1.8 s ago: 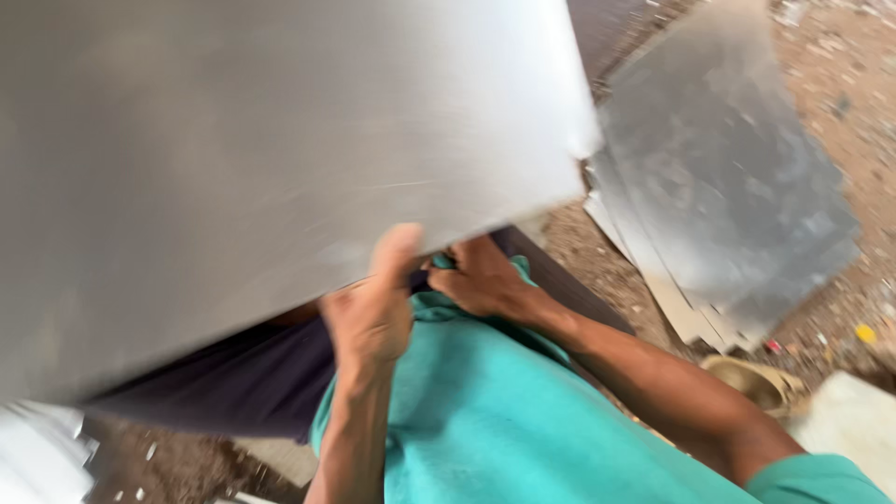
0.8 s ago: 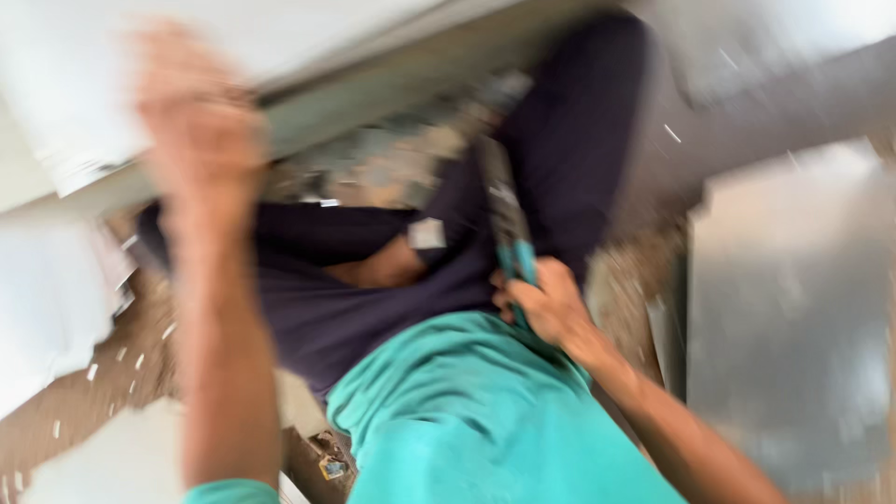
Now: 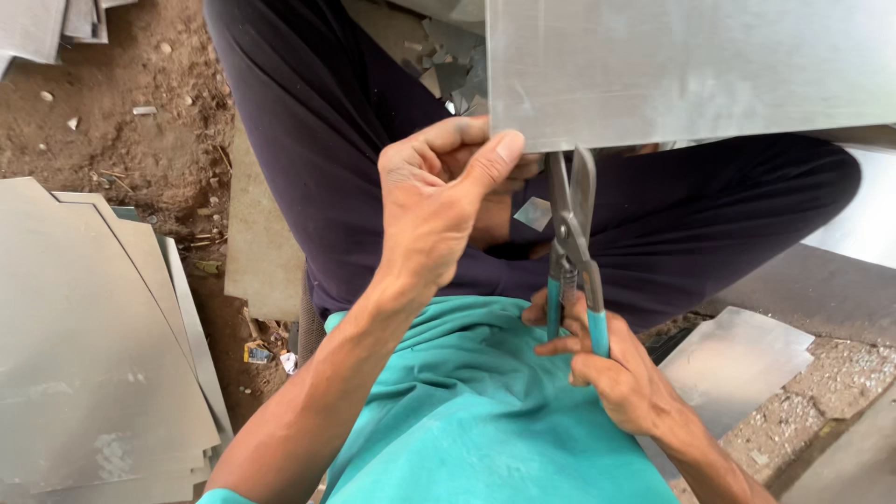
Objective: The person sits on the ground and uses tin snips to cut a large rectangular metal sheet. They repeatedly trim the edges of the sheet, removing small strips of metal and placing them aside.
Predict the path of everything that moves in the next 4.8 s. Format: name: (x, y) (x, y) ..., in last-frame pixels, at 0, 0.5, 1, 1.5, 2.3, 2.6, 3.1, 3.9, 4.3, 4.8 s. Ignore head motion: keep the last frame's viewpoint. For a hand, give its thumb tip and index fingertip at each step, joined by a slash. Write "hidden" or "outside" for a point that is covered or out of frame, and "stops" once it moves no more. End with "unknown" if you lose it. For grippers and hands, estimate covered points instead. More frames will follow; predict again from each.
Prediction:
tin snips with teal handles: (573, 249) (577, 231) (601, 241) (668, 227) (675, 219) (683, 229) (565, 235) (552, 198) (627, 260) (671, 241)
large metal sheet with a blue-grey patch: (693, 67) (666, 82) (700, 102) (461, 70) (475, 47) (428, 50) (656, 76) (652, 96) (593, 102) (504, 42)
left hand: (503, 140)/(509, 130) (512, 144)/(519, 135) (574, 1)/(552, 86) (679, 157)/(676, 143) (708, 89)/(694, 79) (676, 152)/(672, 135) (465, 104)/(470, 94) (500, 106)/(494, 107) (601, 92)/(586, 144) (706, 165)/(696, 151)
right hand: (579, 366)/(533, 299) (579, 340)/(548, 294) (621, 333)/(595, 310) (624, 316)/(609, 256) (672, 288)/(666, 279) (633, 295)/(624, 292) (568, 336)/(545, 299) (550, 299)/(533, 296) (623, 344)/(583, 292) (627, 326)/(612, 263)

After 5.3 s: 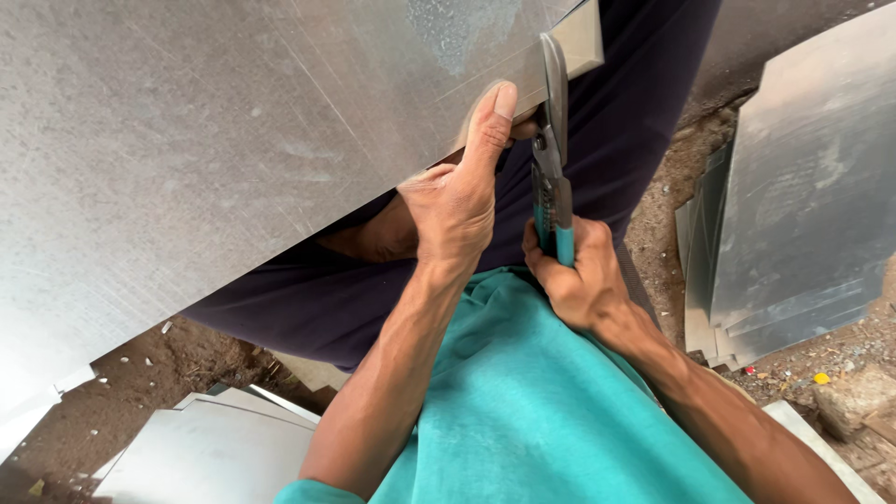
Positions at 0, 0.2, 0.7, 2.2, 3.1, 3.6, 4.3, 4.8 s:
tin snips with teal handles: (552, 161) (573, 159) (569, 141) (455, 216) (531, 143) (550, 144) (569, 141) outside
large metal sheet with a blue-grey patch: (252, 147) (205, 145) (198, 159) (295, 154) (253, 154) (221, 150) (154, 136) (117, 73)
left hand: (497, 119)/(491, 97) (444, 74)/(436, 46) (355, 156)/(363, 124) (196, 170)/(238, 218) (474, 97)/(472, 74) (440, 76)/(421, 65) (317, 99)/(365, 97) outside/(390, 35)
right hand: (545, 263)/(528, 249) (620, 220)/(615, 211) (585, 235)/(576, 229) (500, 303)/(495, 299) (537, 258)/(511, 203) (571, 209)/(579, 196) (576, 237)/(557, 225) (560, 63)/(564, 83)

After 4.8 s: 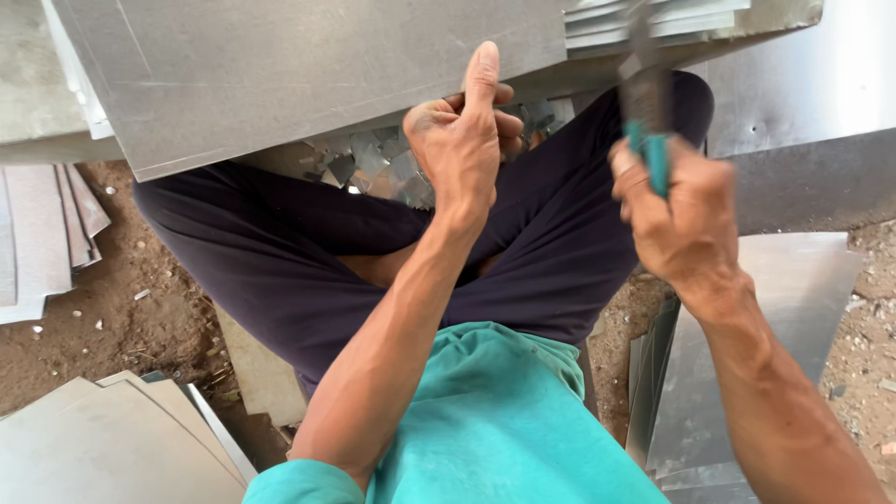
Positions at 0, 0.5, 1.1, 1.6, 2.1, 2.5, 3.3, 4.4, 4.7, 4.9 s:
tin snips with teal handles: (644, 91) (610, 93) (756, 97) (601, 224) (456, 256) (424, 238) (562, 248) (549, 215) (598, 228) (529, 221)
large metal sheet with a blue-grey patch: (308, 63) (306, 64) (320, 51) (413, 54) (492, 69) (481, 91) (356, 129) (286, 122) (255, 107) (244, 91)
left hand: (483, 51)/(503, 103) (495, 45)/(514, 106) (500, 53)/(516, 118) (293, 151)/(313, 144) (321, 210)/(330, 198) (321, 208)/(328, 201) (446, 143)/(441, 183) (491, 106)/(491, 113) (523, 135)/(507, 119) (468, 179)/(459, 157)
right hand: (621, 154)/(615, 172) (615, 173)/(622, 206) (700, 107)/(671, 124) (591, 295)/(570, 287) (487, 361)/(451, 314) (454, 342)/(423, 292) (555, 330)/(531, 293) (573, 273)/(564, 263) (562, 296)/(550, 288) (548, 297)/(532, 285)

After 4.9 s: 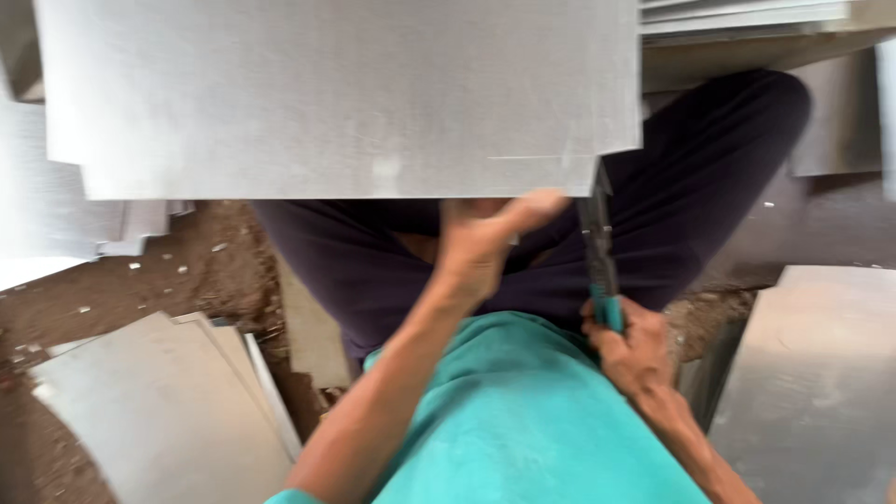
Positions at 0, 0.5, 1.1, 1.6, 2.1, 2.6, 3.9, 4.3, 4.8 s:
tin snips with teal handles: (599, 249) (585, 283) (632, 253) (624, 267) (604, 247) (491, 248) (631, 257) (623, 237) (612, 241)
large metal sheet with a blue-grey patch: (343, 95) (407, 76) outside (818, 363) stops
large smudged metal sheet: (829, 21) (829, 21) (829, 21) (829, 21) (553, 84) (533, 103) (421, 153) (423, 150) (411, 144)
left hand: (555, 205)/(548, 181) (442, 174)/(424, 149) (866, 500)/(824, 485) (426, 21)/outside (410, 184)/(421, 169) (391, 208)/(407, 198) (573, 171)/(575, 161) (596, 173)/(596, 161) (579, 145)/(570, 140)
right hand: (609, 329)/(594, 314) (587, 326)/(582, 312) (604, 327)/(587, 318) (608, 325)/(591, 318) (593, 333)/(576, 325) (500, 351)/(481, 294) (595, 354)/(575, 297) (597, 329)/(579, 276) (617, 310)/(614, 298)

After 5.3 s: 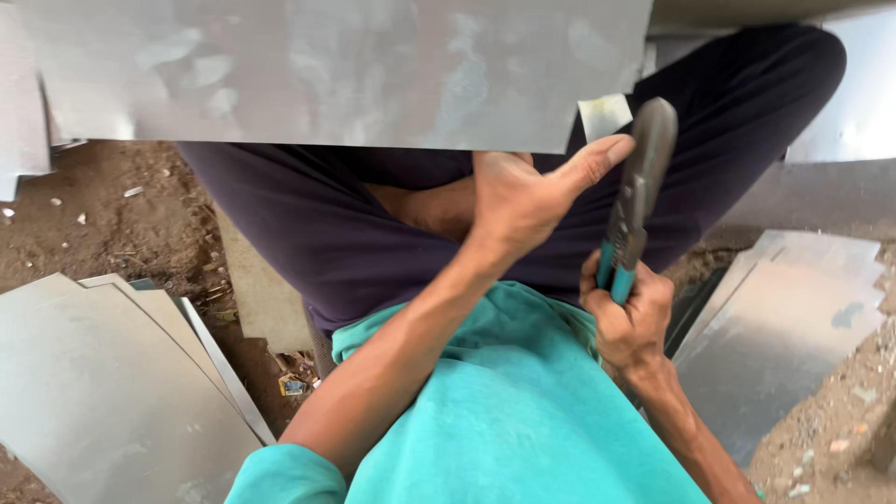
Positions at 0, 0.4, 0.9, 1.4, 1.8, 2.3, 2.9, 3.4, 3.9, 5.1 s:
tin snips with teal handles: (631, 210) (592, 225) (506, 234) (486, 208) (486, 211) (624, 217) (620, 190) (600, 191) (579, 205) (464, 203)
large smudged metal sheet: (343, 73) (338, 73) (539, 69) (512, 74) (517, 84) (400, 59) (410, 81) (412, 62) (319, 65) (419, 64)
left hand: (600, 142)/(585, 136) (350, 135)/(346, 119) (386, 163)/(394, 149) (393, 158)/(399, 154) (371, 92)/(378, 141) (576, 106)/(577, 105) (610, 120)/(603, 98) (610, 48)/(580, 47) (265, 138)/(280, 110) (329, 175)/(339, 158)
right hand: (596, 294)/(585, 281) (580, 301)/(574, 291) (527, 349)/(490, 290) (502, 320)/(479, 280) (500, 304)/(490, 304) (585, 318)/(562, 258) (590, 296)/(570, 235) (607, 268)/(598, 250) (589, 284)/(581, 277) (490, 310)/(469, 278)

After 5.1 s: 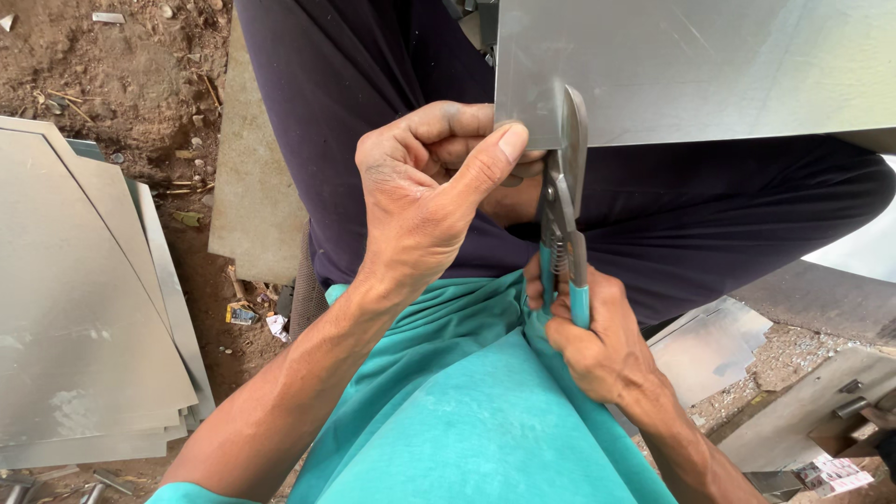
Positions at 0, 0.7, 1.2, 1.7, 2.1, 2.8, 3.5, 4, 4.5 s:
tin snips with teal handles: (566, 210) (650, 271) (683, 259) (665, 249) (688, 280) (574, 236) (580, 218) (669, 292) (684, 277)
large smudged metal sheet: (693, 70) (611, 50) (593, 71) (612, 70) (537, 30) (749, 131) (736, 127) (626, 57) (672, 66)
left hand: (513, 132)/(519, 116) (643, 128)/(625, 161) (707, 196)/(701, 178) (721, 191)/(710, 177) (696, 200)/(678, 189) (556, 154)/(558, 137) (568, 108)/(550, 125) (705, 197)/(689, 196) (746, 220)/(731, 201)
right hand: (557, 326)/(533, 283) (617, 352)/(591, 294) (632, 340)/(625, 277) (624, 316)/(616, 302) (629, 329)/(623, 315) (565, 350)/(530, 283) (568, 315)/(553, 305) (616, 370)/(599, 313) (625, 353)/(619, 291)

